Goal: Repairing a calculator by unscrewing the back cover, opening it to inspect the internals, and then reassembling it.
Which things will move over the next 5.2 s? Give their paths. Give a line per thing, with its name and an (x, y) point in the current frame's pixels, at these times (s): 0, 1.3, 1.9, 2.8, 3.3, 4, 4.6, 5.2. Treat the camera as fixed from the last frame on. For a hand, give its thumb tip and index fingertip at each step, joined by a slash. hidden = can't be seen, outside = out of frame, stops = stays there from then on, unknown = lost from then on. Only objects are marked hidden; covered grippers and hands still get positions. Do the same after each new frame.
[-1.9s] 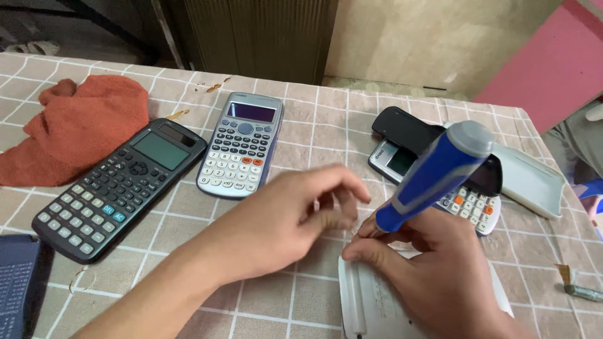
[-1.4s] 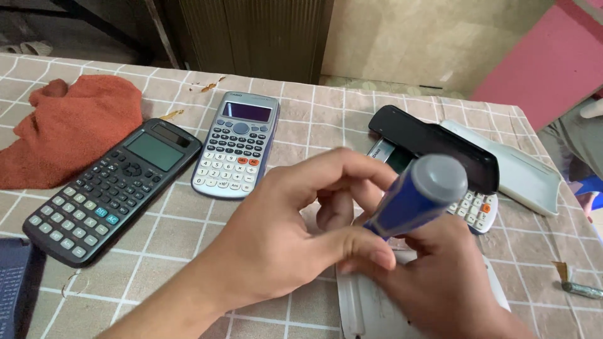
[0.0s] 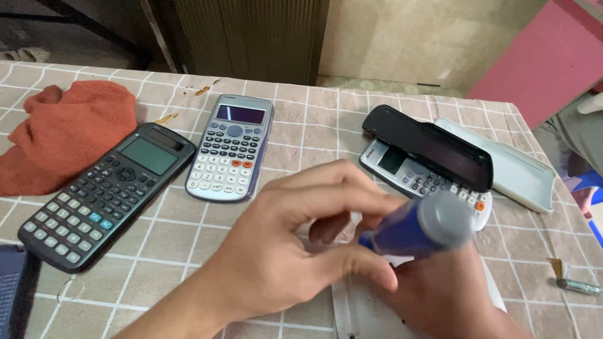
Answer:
blue and grey screwdriver: (413, 229) (405, 203) (397, 186) (406, 189) (401, 193) (398, 188) (463, 117) (463, 137)
left hand: (402, 284)/(410, 215) (392, 266)/(400, 210) (362, 218)/(391, 184) (360, 219)/(394, 203) (352, 214)/(381, 188) (376, 237)/(382, 186) (346, 264)/(344, 247) (329, 260)/(335, 265)
right hand: (350, 249)/(346, 246) (356, 251)/(358, 240) (351, 242)/(351, 230) (348, 248)/(354, 239) (344, 250)/(356, 251) (338, 257)/(343, 222) (387, 203)/(396, 187) (382, 203)/(390, 192)

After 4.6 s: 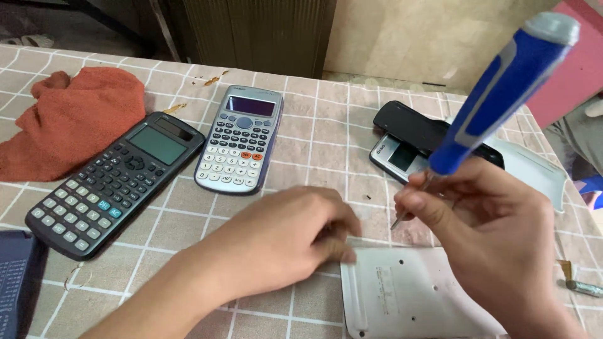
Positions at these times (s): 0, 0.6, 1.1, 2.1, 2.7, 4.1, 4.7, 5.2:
blue and grey screwdriver: (485, 113) (484, 134) (446, 158) (440, 191) (432, 213) (420, 206) (436, 209) (452, 223)
left hand: (359, 259)/(356, 242) (340, 255)/(347, 260) (342, 265)/(341, 248) (363, 175)/(382, 172) (415, 270)/(417, 204) (414, 271)/(415, 224) (417, 276)/(431, 216) (418, 279)/(433, 226)
right hand: (401, 199)/(412, 183) (396, 199)/(404, 188) (372, 223)/(376, 206) (372, 238)/(363, 210) (358, 237)/(371, 241) (370, 257)/(379, 226) (365, 261)/(370, 229) (371, 244)/(379, 241)

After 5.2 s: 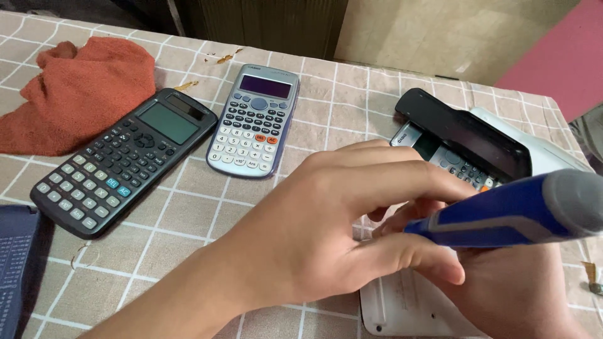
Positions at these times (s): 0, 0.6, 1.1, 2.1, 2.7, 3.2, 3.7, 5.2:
blue and grey screwdriver: (490, 217) (490, 200) (494, 211) (506, 216) (512, 111) (544, 165) (558, 175) outside
white calculator with screwed back cover: (429, 288) (432, 288) (430, 287) (429, 288) (438, 288) (438, 288) (438, 288) (420, 278)
left hand: (461, 276)/(478, 219) (450, 248)/(482, 177) (460, 272)/(451, 224) (455, 258)/(451, 219) (398, 190)/(409, 181) (364, 214)/(370, 210) (364, 207)/(378, 201) (382, 285)/(416, 296)
right hand: (391, 235)/(400, 233) (395, 236)/(386, 213) (401, 240)/(406, 250) (402, 241)/(399, 217) (415, 208)/(415, 190) (438, 171)/(435, 167) (441, 163)/(430, 164) (496, 137)/(486, 162)

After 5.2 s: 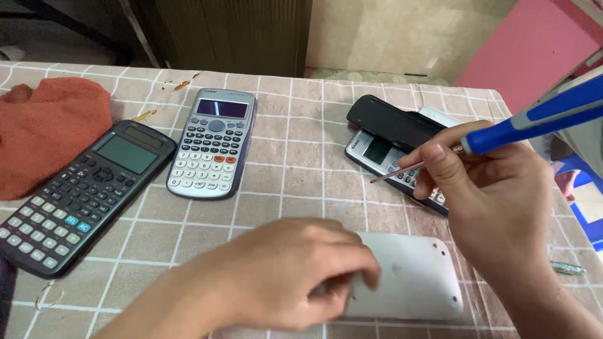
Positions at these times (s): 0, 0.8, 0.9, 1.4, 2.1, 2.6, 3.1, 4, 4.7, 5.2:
blue and grey screwdriver: (514, 129) (423, 168) (381, 203) (437, 149) (449, 146) (451, 144) (450, 143) (454, 143) (451, 159) (438, 138)
white calculator with screwed back cover: (382, 276) (345, 253) (342, 251) (348, 230) (352, 232) (354, 233) (354, 233) (355, 234) (352, 233) (348, 232)
left hand: (338, 288)/(371, 294) (314, 177)/(331, 187) (321, 184)/(334, 190) (338, 213)/(355, 206) (329, 244)/(366, 223) (336, 252)/(360, 215) (320, 237)/(355, 214) (319, 239)/(366, 214) (319, 238)/(357, 210) (326, 215)/(349, 201)
right hand: (423, 139)/(418, 162) (363, 217)/(366, 239) (364, 292)/(367, 304) (395, 204)/(385, 208) (387, 180)/(385, 194) (390, 180)/(385, 194) (388, 178)/(385, 194) (387, 178)/(385, 189) (373, 204)/(369, 212) (360, 218)/(367, 203)

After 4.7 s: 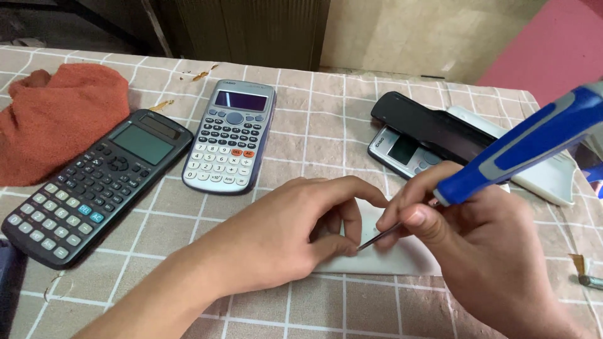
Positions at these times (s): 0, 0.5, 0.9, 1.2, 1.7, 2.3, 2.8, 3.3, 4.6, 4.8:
blue and grey screwdriver: (499, 160) (486, 136) (459, 150) (456, 162) (470, 189) (433, 178) (444, 177) (451, 205) (461, 214) (443, 209)
left hand: (343, 241)/(386, 212) (352, 217)/(377, 202) (345, 212)/(374, 221) (334, 211)/(375, 208) (409, 296)/(410, 187) (404, 259)/(417, 218) (399, 240)/(413, 193) (420, 282)/(424, 198) (413, 282)/(421, 220) (415, 294)/(412, 232)
right hand: (406, 207)/(399, 215) (389, 222)/(399, 206) (374, 224)/(386, 216) (367, 230)/(381, 222) (353, 255)/(375, 246) (378, 233)/(368, 233) (366, 251)/(373, 229) (349, 251)/(384, 258) (361, 251)/(388, 238) (363, 255)/(374, 247)

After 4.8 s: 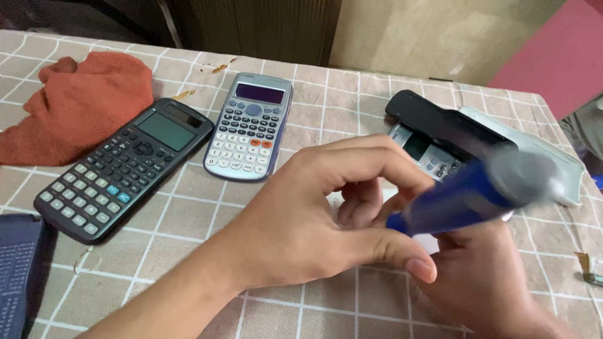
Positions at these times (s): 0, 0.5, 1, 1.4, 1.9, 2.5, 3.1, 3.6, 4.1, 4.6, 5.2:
blue and grey screwdriver: (460, 198) (442, 175) (452, 189) (481, 211) (478, 190) (446, 166) (455, 152) (409, 124) (486, 185) (449, 168) (438, 183)
left hand: (435, 271)/(433, 214) (428, 249)/(426, 206) (428, 246)/(451, 185) (445, 272)/(457, 215) (443, 261)/(446, 201) (425, 245)/(419, 201) (429, 226)/(427, 197) (407, 191)/(407, 170) (432, 258)/(420, 227) (436, 249)/(421, 214) (439, 261)/(420, 220)
right hand: (377, 243)/(388, 236) (374, 246)/(391, 248) (395, 234)/(388, 229) (376, 232)/(372, 212) (375, 236)/(371, 218) (385, 242)/(410, 250) (389, 229)/(377, 210) (373, 227)/(364, 203) (393, 239)/(396, 245) (389, 238)/(427, 261) (396, 239)/(408, 257)

